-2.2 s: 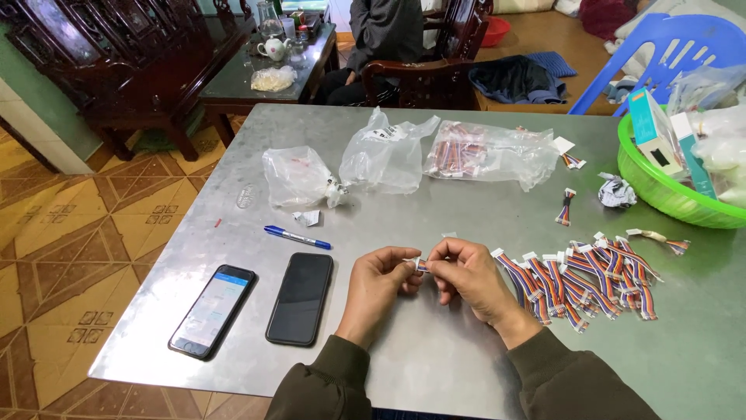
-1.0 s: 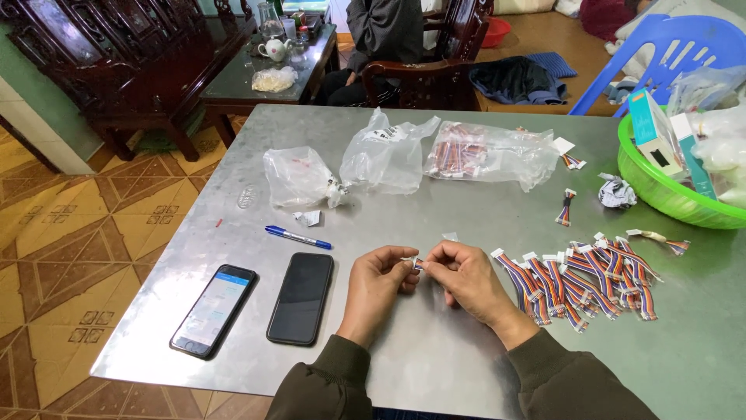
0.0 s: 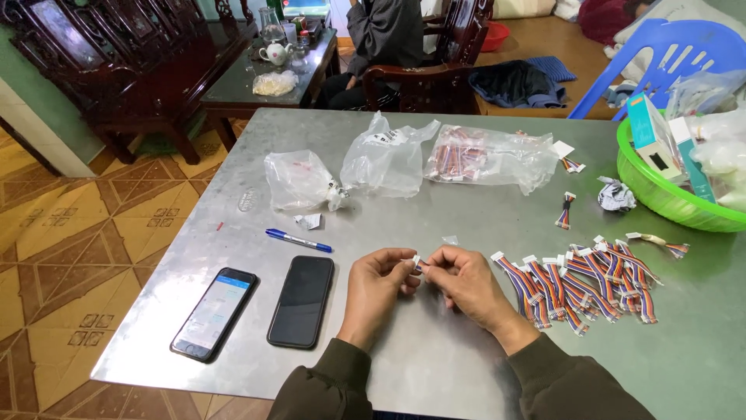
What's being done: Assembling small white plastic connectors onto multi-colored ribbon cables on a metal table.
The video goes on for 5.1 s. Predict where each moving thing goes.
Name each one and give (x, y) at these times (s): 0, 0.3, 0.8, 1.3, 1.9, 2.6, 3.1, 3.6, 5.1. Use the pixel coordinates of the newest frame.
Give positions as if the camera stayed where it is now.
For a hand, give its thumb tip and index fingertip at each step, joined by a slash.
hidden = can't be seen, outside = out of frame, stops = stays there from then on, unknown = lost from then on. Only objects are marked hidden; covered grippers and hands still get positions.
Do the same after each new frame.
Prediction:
left hand: (410, 265)/(413, 257) (410, 259)/(414, 257) (409, 258)/(416, 261) (412, 256)/(417, 261) (411, 256)/(417, 262) (410, 259)/(417, 265) (402, 249)/(416, 260) (408, 257)/(416, 267) (420, 262)/(419, 257)

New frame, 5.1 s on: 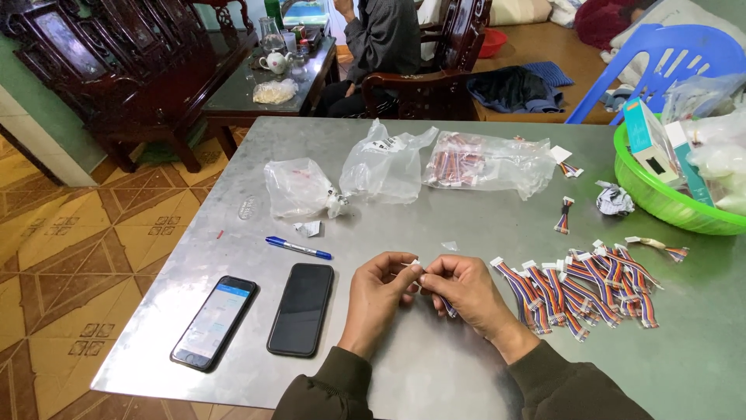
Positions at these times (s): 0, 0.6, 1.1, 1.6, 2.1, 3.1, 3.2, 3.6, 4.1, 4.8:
left hand: (419, 268)/(419, 263) (415, 270)/(416, 266) (408, 282)/(419, 261) (412, 265)/(414, 252) (418, 271)/(416, 258) (415, 276)/(415, 265) (414, 275)/(416, 265) (413, 275)/(414, 266) (413, 276)/(413, 268) (409, 271)/(414, 263)

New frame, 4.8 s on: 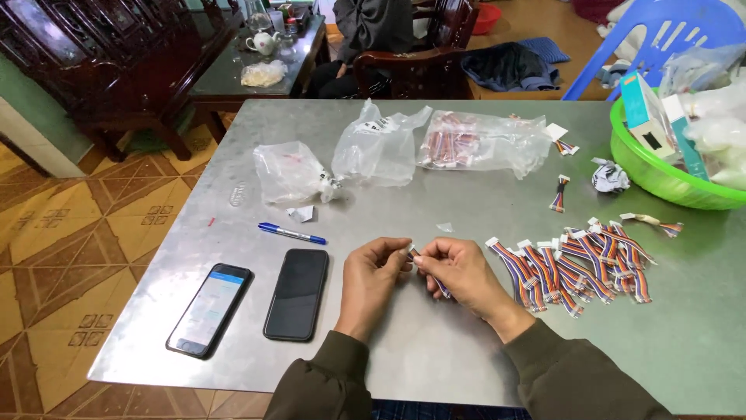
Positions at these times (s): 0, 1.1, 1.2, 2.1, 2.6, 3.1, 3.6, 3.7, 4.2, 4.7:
left hand: (404, 253)/(409, 245) (406, 243)/(414, 248) (404, 244)/(412, 249) (410, 262)/(413, 257) (327, 274)/(295, 241) (326, 276)/(303, 241) (447, 298)/(440, 277) stops
right hand: (417, 261)/(415, 265) (419, 259)/(420, 263) (426, 260)/(428, 263) (705, 264)/(704, 284) (531, 344)/(530, 339) (559, 279)/(565, 267) (626, 247)/(626, 246) (630, 243)/(631, 243) (613, 261)/(619, 259) (615, 254)/(613, 248)

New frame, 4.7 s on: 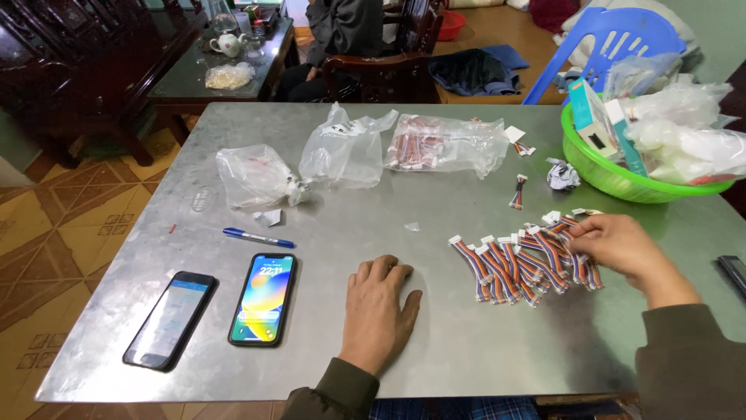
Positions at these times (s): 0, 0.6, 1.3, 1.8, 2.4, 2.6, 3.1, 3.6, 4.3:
multi-colored ribbon cable: (575, 246) (521, 219) (410, 247) (406, 254) (398, 251) (401, 255) (403, 259) (388, 243) (389, 242)
left hand: (416, 291)/(409, 274) (415, 291)/(408, 269) (411, 276)/(405, 269) (407, 278)/(407, 277) (404, 277)/(404, 278) (406, 279)/(406, 276) (407, 281)/(407, 279) (397, 261)/(393, 275) (391, 259)/(396, 269)
right hand: (570, 247)/(568, 241) (517, 238)/(517, 230) (404, 263)/(408, 263) (398, 270)/(409, 268) (386, 259)/(393, 258) (393, 251)/(401, 254) (399, 237)/(405, 245) (393, 248)/(388, 253) (392, 253)/(392, 259)

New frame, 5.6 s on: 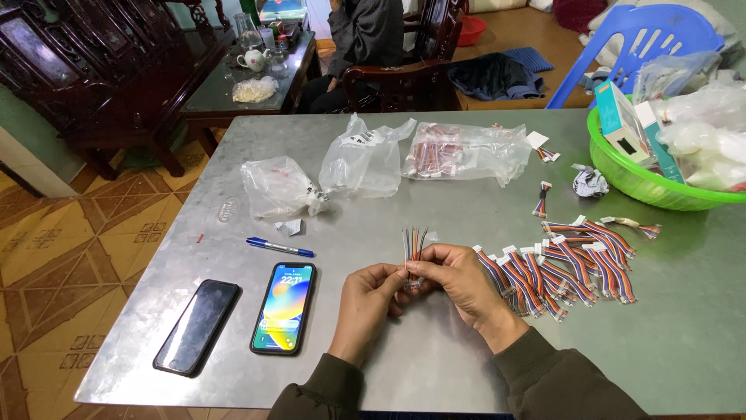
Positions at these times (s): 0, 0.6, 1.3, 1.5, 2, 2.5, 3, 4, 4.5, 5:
multi-colored ribbon cable: (414, 252) (414, 253) (410, 253) (414, 255) (417, 259) (416, 259) (401, 249) (424, 240) (420, 243) (416, 250)
small white plastic connector: hidden hidden hidden hidden hidden hidden (437, 260) hidden hidden (384, 256)
left hand: (406, 270)/(414, 282) (405, 271)/(413, 278) (409, 273)/(410, 279) (407, 277)/(410, 284) (406, 279)/(412, 287) (406, 280)/(412, 289) (398, 271)/(399, 273) (400, 291)/(392, 290) (381, 263)/(380, 255) (378, 260)/(386, 248)
right hand: (406, 264)/(415, 274) (405, 265)/(413, 273) (414, 253)/(412, 267) (422, 258)/(421, 266) (590, 229)/(582, 235) (572, 228)/(572, 233) (440, 263)/(439, 261) (415, 241)/(419, 244) (409, 248)/(410, 247) (397, 260)/(398, 257)

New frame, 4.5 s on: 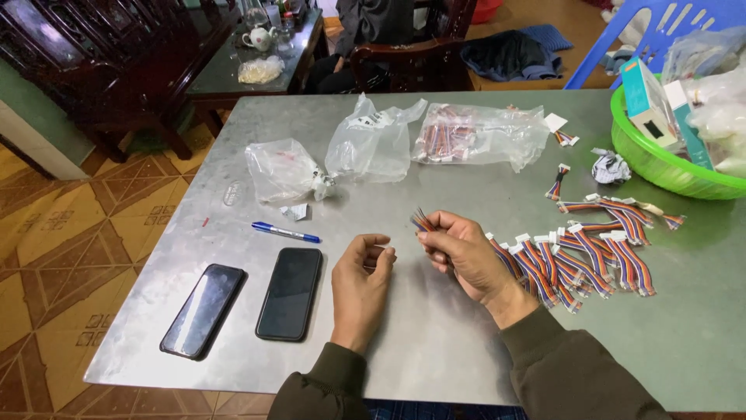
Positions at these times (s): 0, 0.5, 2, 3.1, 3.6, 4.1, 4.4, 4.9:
multi-colored ribbon cable: (429, 231) (425, 237) (423, 243) (421, 241) (423, 239) (422, 242) (425, 245) (418, 245)
left hand: (388, 251)/(388, 242) (386, 247)/(394, 236) (396, 251)/(398, 231) (395, 251)/(397, 242) (396, 246)/(401, 248) stops
right hand: (417, 236)/(419, 234) (405, 248)/(406, 245) (407, 248)/(407, 256) (407, 249)/(406, 247) (410, 247)/(407, 244) (415, 239)/(410, 249) (420, 232)/(413, 248) (408, 249)/(409, 254)

